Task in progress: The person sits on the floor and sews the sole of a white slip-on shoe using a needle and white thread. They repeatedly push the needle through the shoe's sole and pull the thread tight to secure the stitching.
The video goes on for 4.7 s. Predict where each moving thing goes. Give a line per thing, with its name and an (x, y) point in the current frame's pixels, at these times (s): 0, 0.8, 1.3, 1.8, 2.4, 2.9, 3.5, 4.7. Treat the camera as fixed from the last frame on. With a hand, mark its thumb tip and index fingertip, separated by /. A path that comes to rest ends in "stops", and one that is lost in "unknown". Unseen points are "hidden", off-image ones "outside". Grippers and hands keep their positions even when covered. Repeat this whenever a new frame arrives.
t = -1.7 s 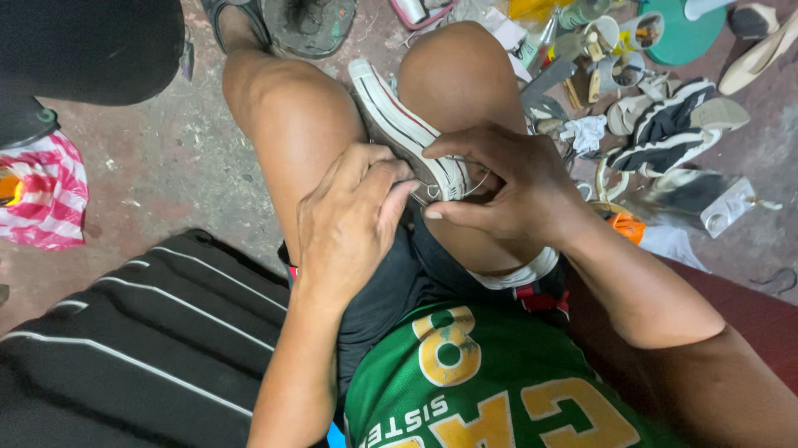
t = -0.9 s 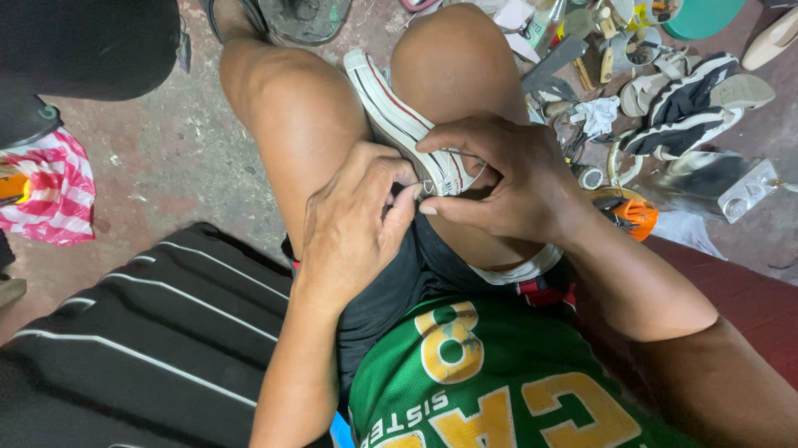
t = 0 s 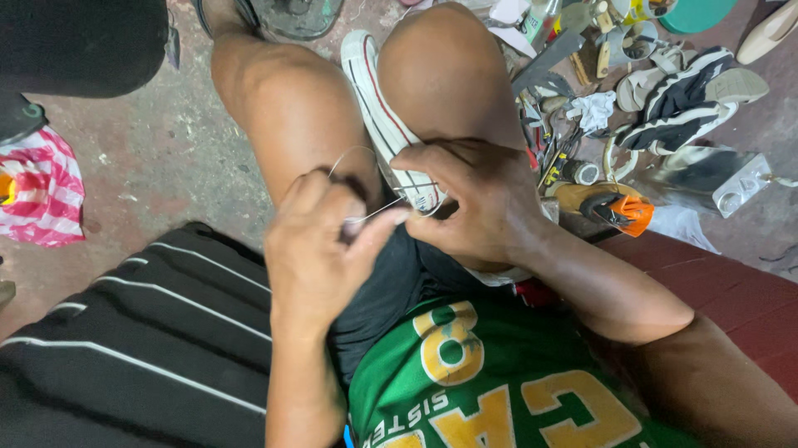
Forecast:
white slip-on shoe: (387, 124) (393, 136) (398, 137) (381, 131) (383, 87) (369, 43) (378, 99) (397, 104)
wooden-handled stitching needle: (426, 185) (449, 206) (445, 191) (447, 157) (523, 138) (355, 132) (485, 182) (480, 168)
white thread: (377, 209) (363, 196) (364, 179) (355, 217) (344, 166) (347, 184) (366, 187) (381, 202)
left hand: (391, 221)/(345, 230) (393, 212)/(371, 219) (390, 211)/(376, 223) (367, 205)/(363, 213) (389, 213)/(375, 219) (393, 214)/(382, 217) (380, 205)/(374, 209) (427, 214)/(350, 197)
right hand: (400, 209)/(405, 159) (450, 245)/(422, 148) (431, 227)/(422, 141) (410, 176)/(415, 172) (499, 154)/(478, 134) (340, 167)/(364, 148) (491, 181)/(490, 193) (460, 177)/(471, 198)

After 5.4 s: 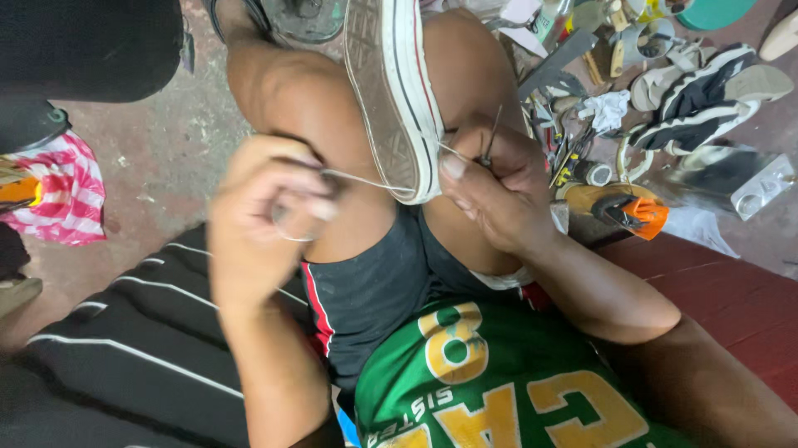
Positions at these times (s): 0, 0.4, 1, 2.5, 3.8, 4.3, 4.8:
white slip-on shoe: (393, 97) (395, 102) (409, 87) (364, 102) (407, 76) (412, 88) (394, 93)
wooden-handled stitching needle: (487, 149) (480, 149) (492, 180) (527, 167) (527, 149) (511, 165) (506, 157)
white thread: (355, 178) (392, 184) (416, 187) (276, 199) (444, 167) (438, 182) (423, 182)
left hand: (337, 196)/(320, 187) (400, 219)/(361, 180) (449, 202)/(397, 177) (465, 199)/(420, 158) (474, 181)/(433, 151) (448, 189)/(423, 153) (419, 205)/(354, 130)
right hand: (450, 161)/(463, 181) (462, 150)/(464, 173) (489, 200)/(463, 172) (522, 173)/(490, 158) (497, 161)/(492, 154) (477, 174)/(487, 168) (482, 165)/(491, 164)

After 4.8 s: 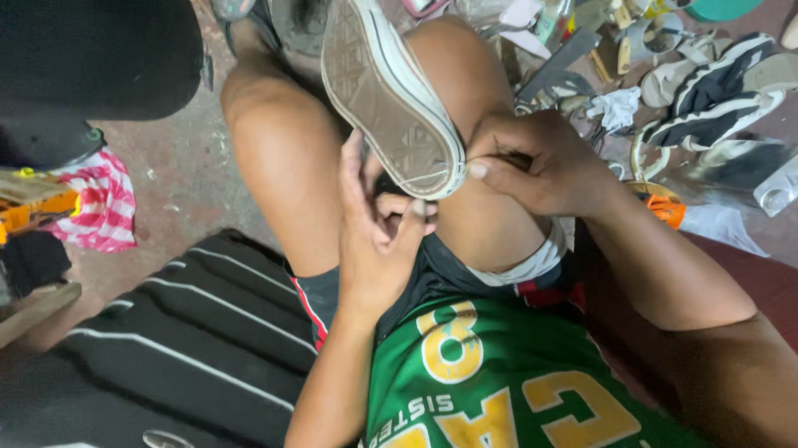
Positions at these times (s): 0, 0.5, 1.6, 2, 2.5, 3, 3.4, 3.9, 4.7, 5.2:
white slip-on shoe: (389, 100) (391, 129) (382, 132) (372, 141) (376, 141) (375, 130) (380, 129) (384, 145) (373, 159) (377, 141)
wooden-handled stitching needle: (499, 159) (440, 187) (421, 196) (432, 187) (452, 179) (474, 171) (478, 163) (473, 133) (378, 148) (437, 204)
white thread: (418, 184) (371, 214) (401, 204) (402, 203) (457, 168) (442, 182) (423, 202) (391, 218) (344, 219) (386, 223)
left hand: (414, 206)/(352, 135) (298, 225)/(317, 230) (388, 205)/(374, 181) (390, 204)/(379, 181) (426, 204)/(376, 160) (436, 227)/(401, 183) (412, 207)/(402, 189) (381, 211)/(372, 203) (315, 241)/(306, 200) (426, 237)/(374, 158)
right hand: (475, 168)/(485, 167) (449, 195)/(455, 186) (460, 201)/(447, 186) (437, 204)/(463, 177) (498, 165)/(558, 146) (452, 188)/(504, 165) (459, 183)/(517, 164) (435, 138)/(418, 125) (403, 153)/(381, 141) (439, 242)/(437, 209)

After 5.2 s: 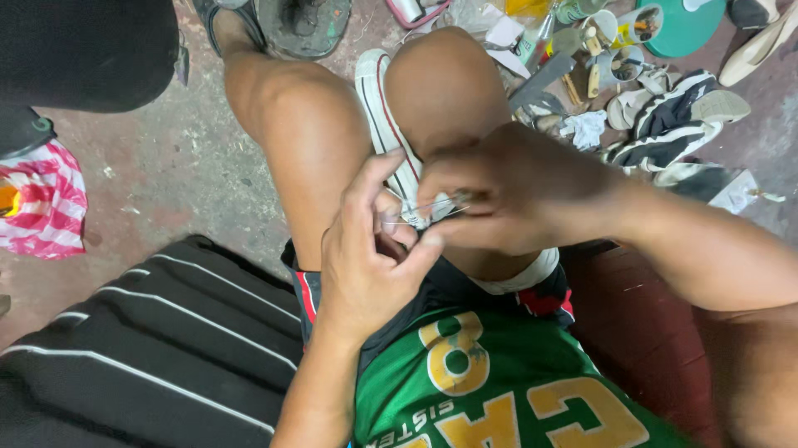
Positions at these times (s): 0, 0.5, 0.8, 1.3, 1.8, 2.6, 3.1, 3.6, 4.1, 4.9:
white slip-on shoe: (391, 134) (394, 140) (390, 132) (406, 156) (411, 147) (405, 130) (385, 133) (391, 132) (396, 149) (378, 134)
wooden-handled stitching needle: (449, 202) (454, 211) (457, 218) (462, 229) (457, 197) (481, 183) (444, 204) (443, 202) (465, 213) (399, 193)
white thread: (397, 221) (402, 200) (391, 186) (432, 218) (427, 204) (421, 186) (397, 207) (340, 199) (323, 192) (363, 194)
left hand: (436, 236)/(389, 153) (443, 239)/(344, 129) (441, 231)/(346, 123) (372, 109)/(377, 67) unknown
right hand: (450, 241)/(448, 207) (630, 1)/(633, 1) (477, 210)/(451, 176) (421, 265)/(423, 201) (411, 205)/(429, 154) (424, 206)/(444, 149) (408, 212)/(415, 168) (401, 215)/(413, 171) (474, 238)/(435, 154) (419, 207)/(408, 185)

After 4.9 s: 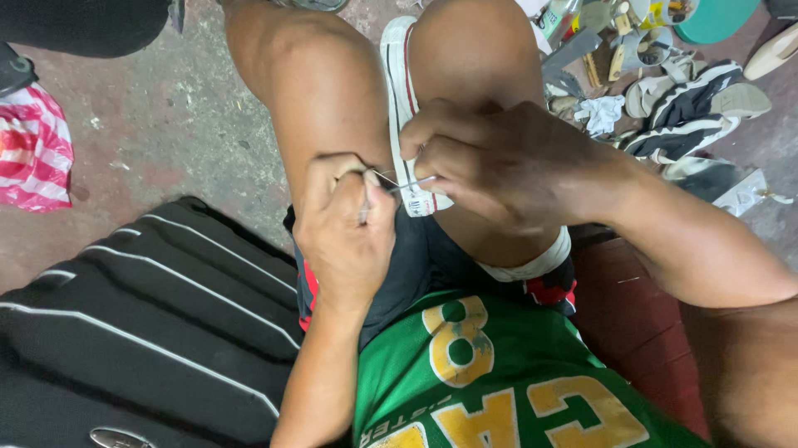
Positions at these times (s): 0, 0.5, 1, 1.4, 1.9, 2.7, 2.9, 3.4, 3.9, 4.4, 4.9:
white slip-on shoe: (404, 115) (420, 129) (426, 120) (428, 122) (433, 97) (430, 83) (426, 83) (428, 76) (426, 73) (426, 74) (414, 80)
wooden-handled stitching needle: (421, 180) (487, 186) (523, 132) (512, 138) (499, 159) (497, 188) (488, 193) (495, 188) (500, 185) (526, 168) (551, 153)
white thread: (382, 178) (407, 196) (403, 204) (423, 200) (469, 134) (472, 207) (470, 222) (474, 220) (477, 202) (477, 196) (471, 204)
left hand: (377, 186)/(372, 192) (418, 207)/(402, 189) (441, 202)/(378, 209) (447, 214)/(404, 201) (459, 190)/(431, 160) (456, 198)/(447, 154) (454, 203)/(437, 163) (455, 198)/(437, 159) (460, 194)/(437, 156) (457, 188)/(438, 154) (462, 190)/(431, 161)
right hand: (441, 197)/(433, 173) (493, 201)/(487, 182) (505, 165)/(515, 191) (480, 156)/(492, 170) (462, 166)/(478, 142) (530, 193)/(501, 174) (515, 203)/(482, 176) (518, 205)/(484, 164) (522, 196)/(487, 160) (522, 231)/(505, 167) (526, 202)/(501, 179)

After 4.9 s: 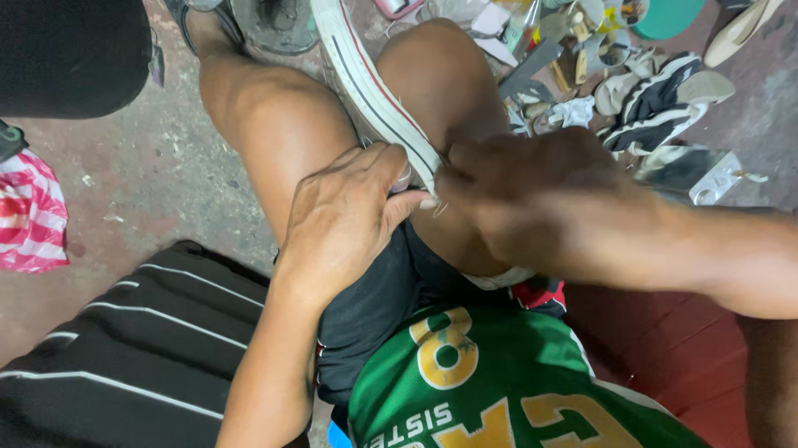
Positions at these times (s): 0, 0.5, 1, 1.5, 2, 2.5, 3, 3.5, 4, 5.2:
white slip-on shoe: (372, 100) (373, 103) (396, 102) (397, 101) (399, 115) (400, 117) (387, 114) (388, 110) (390, 111) (402, 93)
wooden-handled stitching needle: (509, 154) (531, 138) (523, 126) (507, 132) (492, 157) (488, 171) (439, 188) (438, 182) (450, 179) (495, 182)
white thread: (439, 209) (458, 203) (468, 191) (471, 189) (325, 205) (379, 222) (406, 204) (412, 194) (418, 194) (468, 175)
left hand: (429, 197)/(397, 173) (460, 191)/(417, 163) (467, 181)/(418, 164) (460, 178)/(417, 158) (213, 197)/(215, 215) (350, 227)/(346, 230) (386, 197)/(394, 188) (400, 197)/(394, 189) (407, 190)/(387, 176) (471, 206)/(472, 170)
right hand: (491, 202)/(464, 183) (514, 153)/(485, 150) (496, 146)/(484, 146) (482, 146)/(484, 146) (467, 171)/(468, 168) (468, 186)/(466, 180) (460, 195)/(460, 189) (472, 193)/(465, 184) (457, 190)/(482, 174) (485, 193)/(530, 177)

